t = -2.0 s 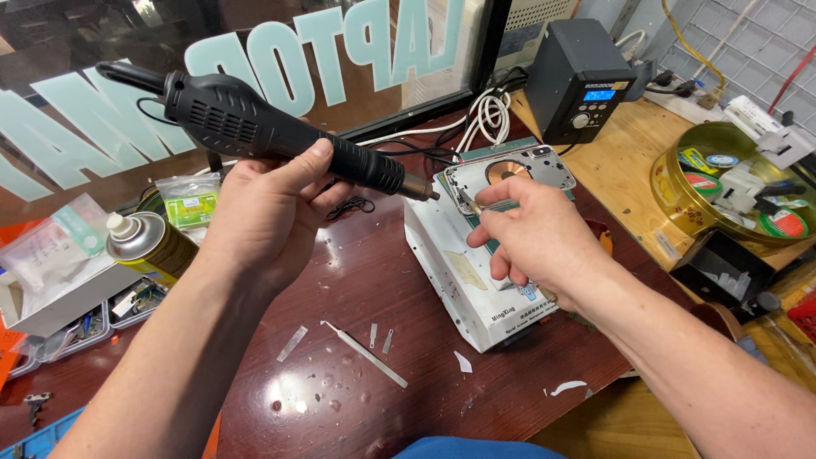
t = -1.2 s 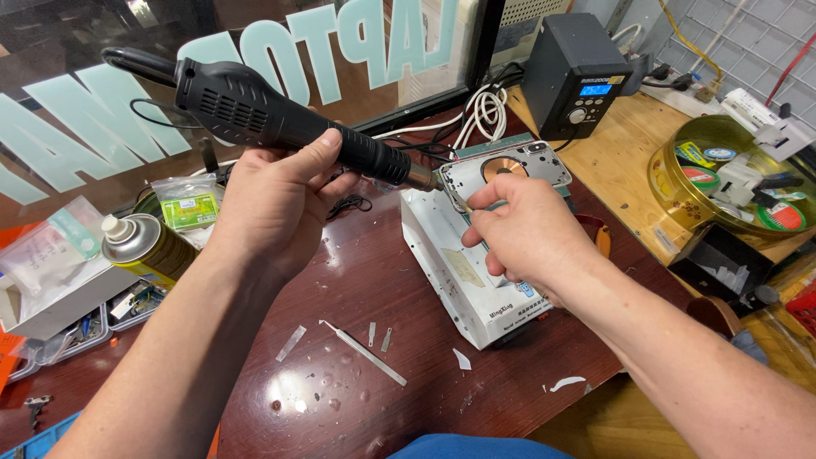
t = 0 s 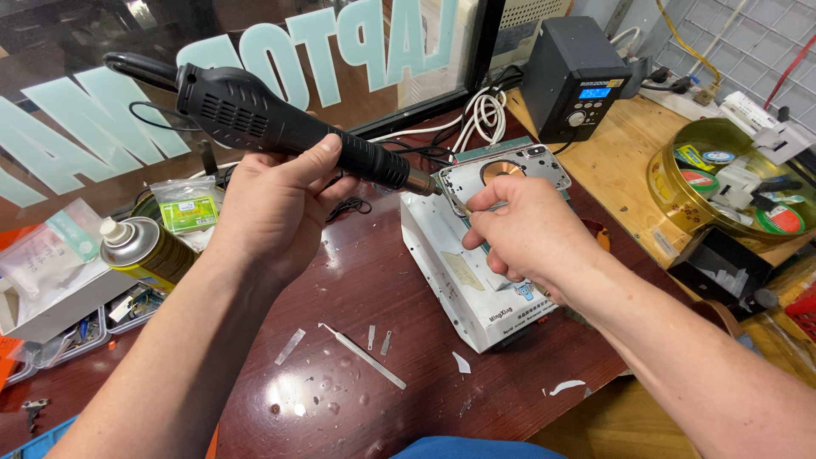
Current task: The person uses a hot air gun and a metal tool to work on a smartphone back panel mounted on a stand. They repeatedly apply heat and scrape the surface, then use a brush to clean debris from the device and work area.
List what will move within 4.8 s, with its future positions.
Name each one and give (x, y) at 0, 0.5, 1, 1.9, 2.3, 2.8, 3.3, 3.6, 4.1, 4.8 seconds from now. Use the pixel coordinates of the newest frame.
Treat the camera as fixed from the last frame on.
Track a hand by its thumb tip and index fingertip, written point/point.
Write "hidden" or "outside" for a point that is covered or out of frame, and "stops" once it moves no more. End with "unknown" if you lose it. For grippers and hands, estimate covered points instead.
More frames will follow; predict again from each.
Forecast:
black hot air gun: (283, 126) (289, 126) (288, 128) (287, 123) (286, 118) (279, 115) (258, 120) (269, 155) (242, 167) (272, 177)
metal scraper knife: (464, 212) (465, 210) (460, 207) (458, 201) (455, 197) (450, 193) (482, 189) (582, 171) hidden hidden
orange-handled paintbrush: (600, 246) (600, 246) (600, 246) (600, 246) (600, 246) (600, 246) (600, 246) (600, 246) (596, 278) (485, 151)
left hand: (329, 141)/(327, 136) (333, 140)/(331, 136) (334, 141)/(331, 137) (333, 135)/(333, 134) (332, 132)/(330, 130) (323, 129)/(325, 127) (303, 130)/(303, 128) (305, 170)/(299, 167) (285, 182)/(276, 177) (316, 200)/(298, 181)
right hand: (473, 221)/(470, 214) (472, 218)/(469, 211) (472, 220)/(465, 211) (467, 213)/(461, 203) (462, 211)/(457, 201) (461, 199)/(455, 190) (484, 203)/(487, 190) (547, 178)/(553, 179) (575, 264)/(614, 261) (468, 172)/(491, 166)

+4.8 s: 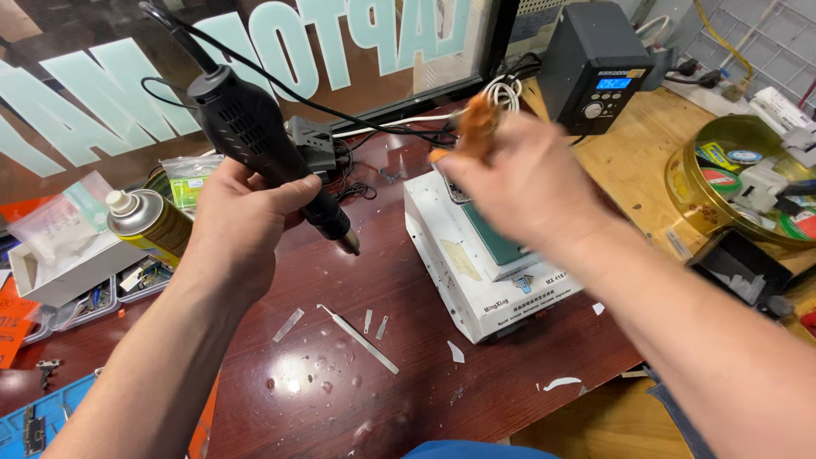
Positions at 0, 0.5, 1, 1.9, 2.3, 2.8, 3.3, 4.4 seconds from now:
black hot air gun: (272, 156) (261, 152) (290, 140) (294, 133) (274, 125) (281, 118) (291, 147) (304, 138)
metal scraper knife: hidden (531, 45) hidden hidden (672, 282) (514, 190) (483, 187) (480, 194)
orange-handled paintbrush: (477, 134) (468, 117) (573, 84) (673, 182) (620, 256) stops
left hand: (315, 181)/(297, 161) (303, 187)/(290, 164) (325, 177)/(312, 156) (329, 166)/(319, 152) (311, 146)/(306, 133) (325, 138)/(326, 136) (338, 154)/(336, 145) (352, 145)/(349, 134)
right hand: (470, 158)/(495, 154) (510, 84)/(524, 96) (598, 74)/(622, 81) (656, 172)/(683, 180) (652, 233)/(655, 246) (524, 201)/(516, 184) (499, 197)/(476, 186) (491, 197)/(473, 189)

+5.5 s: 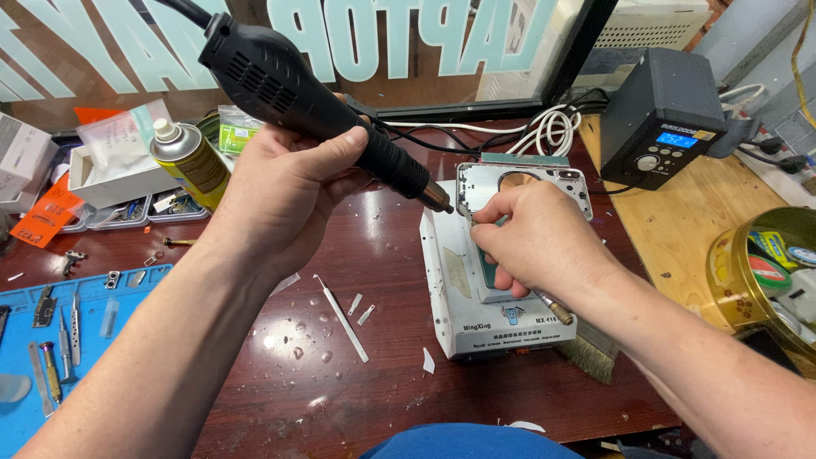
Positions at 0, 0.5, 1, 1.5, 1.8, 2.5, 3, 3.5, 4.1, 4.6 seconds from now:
black hot air gun: (316, 112) (293, 117) (268, 135) (270, 131) (272, 131) (307, 111) (314, 112) (318, 109) (317, 110) (312, 164)
metal scraper knife: (520, 272) (485, 197) (476, 232) (467, 239) (483, 228) (508, 274) (506, 273) (504, 271) (508, 275) (508, 278)
left hand: (357, 134)/(356, 119) (333, 136)/(336, 125) (304, 156)/(303, 142) (309, 152)/(310, 143) (315, 152)/(315, 140) (349, 135)/(347, 124) (356, 135)/(355, 128) (361, 133)/(356, 124) (360, 135)/(357, 126) (336, 192)/(329, 173)
right hand: (472, 232)/(474, 229) (481, 210)/(483, 205) (462, 245)/(464, 219) (471, 245)/(471, 223) (479, 236)/(479, 222) (475, 233)/(471, 229) (475, 234)/(469, 228) (473, 231)/(465, 225) (475, 234)/(469, 224) (479, 229)/(483, 216)

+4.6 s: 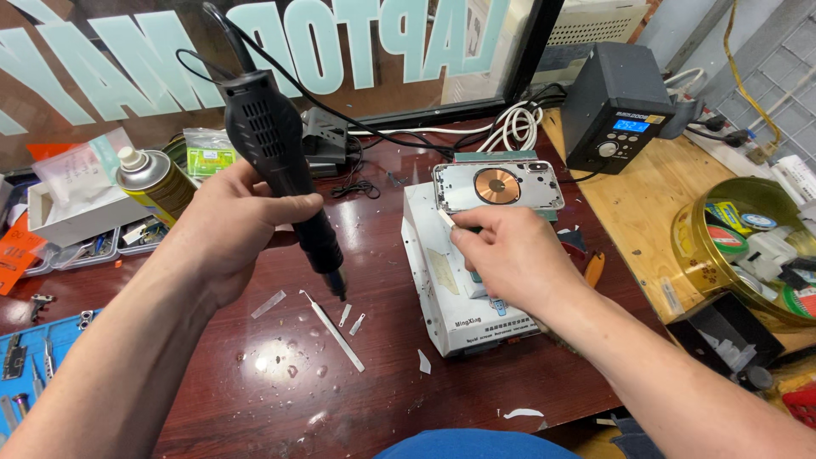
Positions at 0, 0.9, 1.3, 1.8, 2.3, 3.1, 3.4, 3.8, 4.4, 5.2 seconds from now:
black hot air gun: (288, 176) (294, 187) (302, 183) (280, 164) (298, 161) (395, 103) (439, 100) (441, 106) (444, 115) (448, 115)
metal scraper knife: (491, 270) (603, 245) (626, 83) (516, 84) (792, 83) (654, 292) (617, 273) (598, 274) (594, 277) (590, 274)
orange-handled paintbrush: (589, 283) (586, 280) (570, 108) (472, 135) (677, 126) (590, 318) stops
left hand: (315, 202)/(306, 184) (331, 215)/(315, 199) (337, 211)/(320, 196) (316, 193)/(309, 172) (318, 193)/(318, 171) (423, 125)/(421, 117) (466, 122)/(460, 117) (469, 128)/(466, 120) (473, 137)/(470, 130) (478, 137)/(475, 128)
right hand: (459, 225)/(461, 214) (575, 260)/(592, 269) (562, 94)/(566, 102) (490, 106)/(509, 111) (666, 115)/(682, 125) (635, 266)/(631, 268) (598, 228)/(592, 219) (579, 221)/(568, 222) (575, 233)/(566, 228) (571, 235)/(568, 239)

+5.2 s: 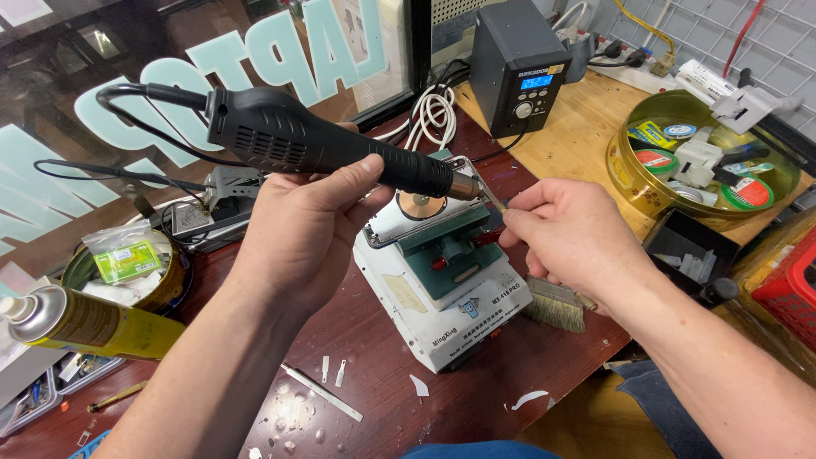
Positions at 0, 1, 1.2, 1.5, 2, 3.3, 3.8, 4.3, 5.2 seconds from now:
black hot air gun: (330, 148) (323, 137) (323, 133) (327, 128) (257, 149) (216, 239) (212, 239) (186, 200) (185, 222)
metal scraper knife: (538, 247) (534, 233) (530, 230) (532, 224) (534, 212) (467, 197) (468, 165) (493, 180) (547, 224)
left hand: (371, 160)/(365, 151) (362, 149)/(357, 143) (364, 143)/(359, 138) (365, 142)/(357, 135) (289, 171)/(289, 147) (249, 241)/(242, 235) (250, 242)/(235, 240) (214, 198)/(214, 201) (213, 227)/(193, 209)
right hand: (507, 216)/(507, 219) (497, 195)/(505, 202) (492, 192)/(502, 197) (492, 190)/(502, 194) (544, 213)/(539, 204) (478, 199)/(458, 191) (469, 169)/(457, 159) (492, 185)/(482, 174) (518, 248)/(531, 243)

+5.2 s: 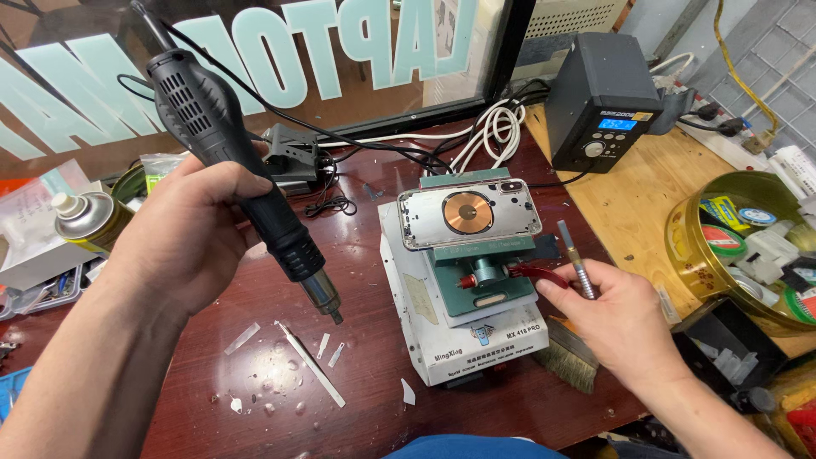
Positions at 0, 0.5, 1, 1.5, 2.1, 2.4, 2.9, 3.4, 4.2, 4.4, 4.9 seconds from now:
black hot air gun: (240, 168) (242, 169) (230, 188) (230, 201) (249, 182) (257, 167) (247, 149) (296, 177) (286, 172) (296, 177) (304, 177)
metal scraper knife: (581, 274) (574, 265) (540, 159) (459, 134) (555, 242) (576, 249) (594, 254) (537, 312) (577, 314) (544, 307) (549, 324)
green rotating phone clamp with red lever: (481, 250) (477, 249) (486, 243) (471, 239) (467, 243) stops
left hand: (263, 181)/(251, 158) (262, 184)/(251, 159) (253, 201)/(236, 184) (258, 211)/(247, 187) (282, 196)/(269, 187) (294, 182)/(283, 175) (276, 164)/(277, 161) (332, 189)/(325, 175) (323, 194)/(310, 178) (330, 195)/(319, 181) (341, 194)/(335, 180)
right hand: (544, 289)/(558, 288) (541, 253)/(539, 261) (524, 194)/(516, 186) (454, 158)/(445, 152) (525, 256)/(523, 253) (538, 269)/(552, 269) (572, 266)/(574, 261) (521, 288)/(507, 264) (542, 285)/(526, 255) (521, 296)/(513, 268) (517, 300)/(505, 279)

